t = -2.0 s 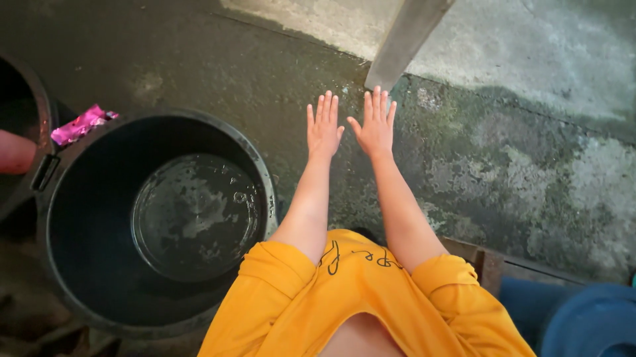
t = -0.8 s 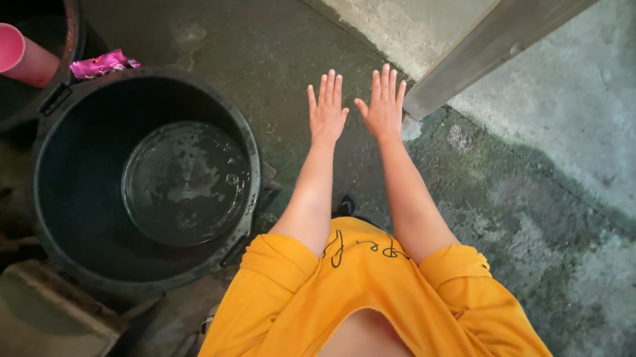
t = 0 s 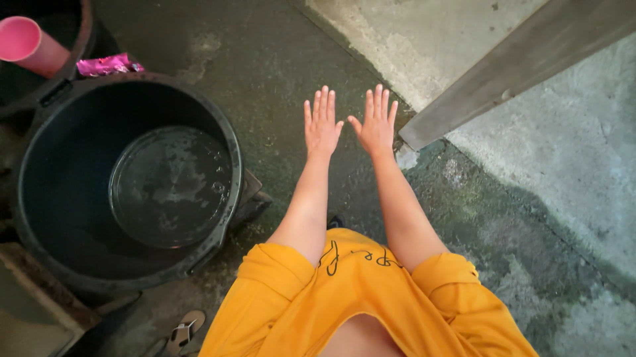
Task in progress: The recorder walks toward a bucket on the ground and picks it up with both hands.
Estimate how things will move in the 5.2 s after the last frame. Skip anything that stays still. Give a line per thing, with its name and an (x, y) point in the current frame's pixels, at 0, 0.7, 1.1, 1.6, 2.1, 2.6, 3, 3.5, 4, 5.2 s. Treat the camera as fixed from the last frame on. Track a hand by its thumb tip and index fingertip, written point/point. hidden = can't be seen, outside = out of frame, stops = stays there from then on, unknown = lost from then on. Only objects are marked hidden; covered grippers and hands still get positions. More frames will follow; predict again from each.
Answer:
left hand: (342, 122)/(330, 89) (331, 102)/(321, 68) (315, 93)/(304, 60) (296, 89)/(281, 56) (278, 84)/(259, 51) (257, 48)/(231, 15) (254, 46)/(224, 17) (260, 47)/(231, 19) (261, 52)/(233, 24) (245, 44)/(216, 16)
right hand: (347, 116)/(372, 88) (336, 97)/(357, 67) (322, 91)/(339, 59) (304, 86)/(316, 53) (284, 79)/(291, 43) (259, 46)/(264, 8) (253, 39)/(254, 1) (260, 38)/outside (261, 43)/(259, 6) (245, 32)/outside

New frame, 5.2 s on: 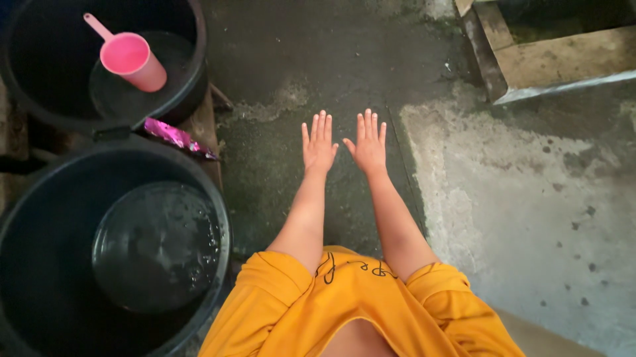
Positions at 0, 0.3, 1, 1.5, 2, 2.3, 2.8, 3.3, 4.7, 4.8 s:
left hand: (336, 144)/(327, 113) (332, 130)/(323, 98) (316, 114)/(304, 82) (306, 107)/(293, 75) (307, 88)/(292, 58) (310, 74)/(294, 43) (313, 65)/(297, 35) (317, 64)/(301, 33) (314, 19)/outside (313, 17)/outside
right hand: (343, 139)/(362, 112) (338, 124)/(356, 97) (321, 108)/(338, 80) (311, 99)/(326, 71) (312, 79)/(323, 48) (316, 65)/(323, 33) (319, 54)/(325, 22) (322, 54)/(330, 22) (322, 15)/outside (320, 13)/outside

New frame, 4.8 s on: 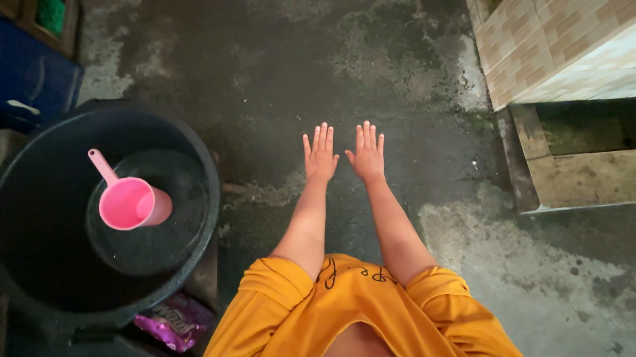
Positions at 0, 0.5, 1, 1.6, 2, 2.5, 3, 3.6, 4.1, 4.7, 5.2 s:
left hand: (337, 156)/(330, 125) (331, 148)/(323, 117) (321, 144)/(312, 114) (325, 121)/(313, 91) (332, 103)/(320, 73) (338, 88)/(326, 59) (338, 87)/(326, 57) (340, 75)/(330, 44) (334, 52)/(325, 20) (334, 38)/(326, 7) (330, 35)/(323, 4)
right hand: (346, 152)/(360, 123) (337, 145)/(350, 116) (328, 141)/(340, 111) (332, 117)/(342, 86) (339, 99)/(347, 67) (344, 85)/(352, 53) (346, 83)/(354, 52) (347, 71)/(357, 40) (341, 50)/(350, 20) (343, 38)/(353, 7) (338, 33)/(349, 3)

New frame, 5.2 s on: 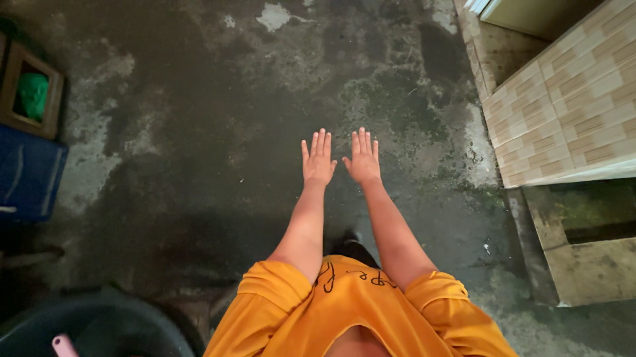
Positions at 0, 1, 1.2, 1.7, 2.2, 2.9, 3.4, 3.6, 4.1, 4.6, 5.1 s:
left hand: (334, 161)/(327, 131) (345, 135)/(336, 106) (346, 132)/(337, 103) (348, 128)/(338, 98) (345, 127)/(333, 98) (336, 92)/(326, 62) (328, 80)/(318, 49) (326, 77)/(316, 46) (322, 72)/(312, 41) (319, 68)/(309, 38) (328, 52)/(316, 22)
right hand: (343, 158)/(356, 130) (355, 131)/(364, 100) (355, 126)/(363, 95) (357, 123)/(365, 91) (353, 121)/(360, 90) (344, 89)/(353, 57) (337, 76)/(345, 43) (335, 72)/(343, 40) (329, 67)/(338, 36) (328, 64)/(335, 32) (335, 47)/(341, 15)

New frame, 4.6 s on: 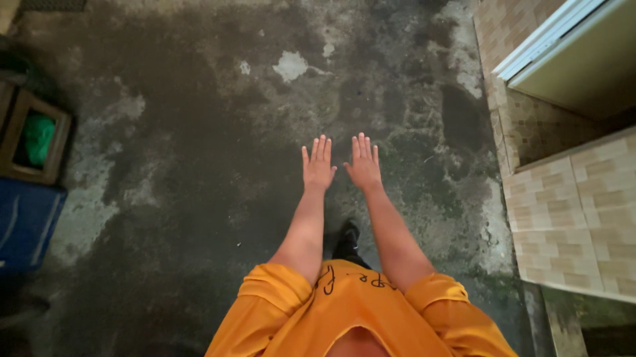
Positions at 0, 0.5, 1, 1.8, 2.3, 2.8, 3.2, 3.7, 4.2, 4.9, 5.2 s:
left hand: (335, 167)/(327, 137) (346, 151)/(336, 121) (353, 145)/(344, 115) (358, 140)/(349, 110) (368, 135)/(361, 104) (364, 118)/(359, 86) (364, 104)/(361, 72) (355, 97)/(351, 65) (353, 96)/(349, 65) (357, 71)/(350, 37) (359, 63)/(352, 31)
right hand: (345, 164)/(356, 135) (354, 145)/(364, 115) (360, 139)/(370, 109) (367, 133)/(377, 103) (377, 127)/(389, 98) (374, 113)/(386, 84) (373, 101)/(387, 71) (366, 93)/(378, 63) (363, 90)/(376, 61) (367, 61)/(377, 30) (367, 54)/(376, 22)

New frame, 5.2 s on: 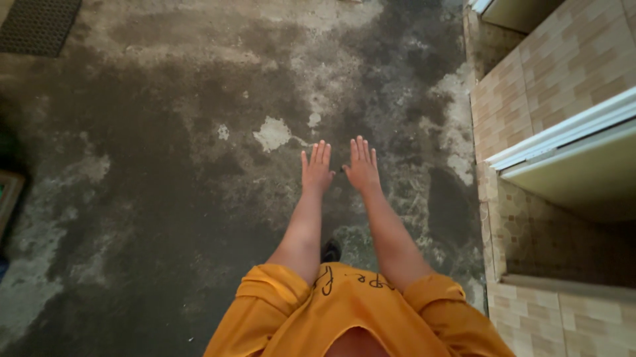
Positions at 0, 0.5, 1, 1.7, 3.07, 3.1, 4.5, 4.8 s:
left hand: (334, 173)/(328, 142) (339, 170)/(329, 140) (336, 168)/(327, 140) (340, 157)/(334, 125) (329, 117)/(323, 86) (328, 117)/(323, 86) (347, 111)/(344, 79) (357, 106)/(354, 74)
right hand: (343, 166)/(355, 137) (345, 162)/(355, 133) (345, 160)/(353, 131) (350, 148)/(360, 119) (338, 109)/(350, 80) (338, 108)/(349, 79) (356, 99)/(367, 71) (368, 94)/(380, 66)

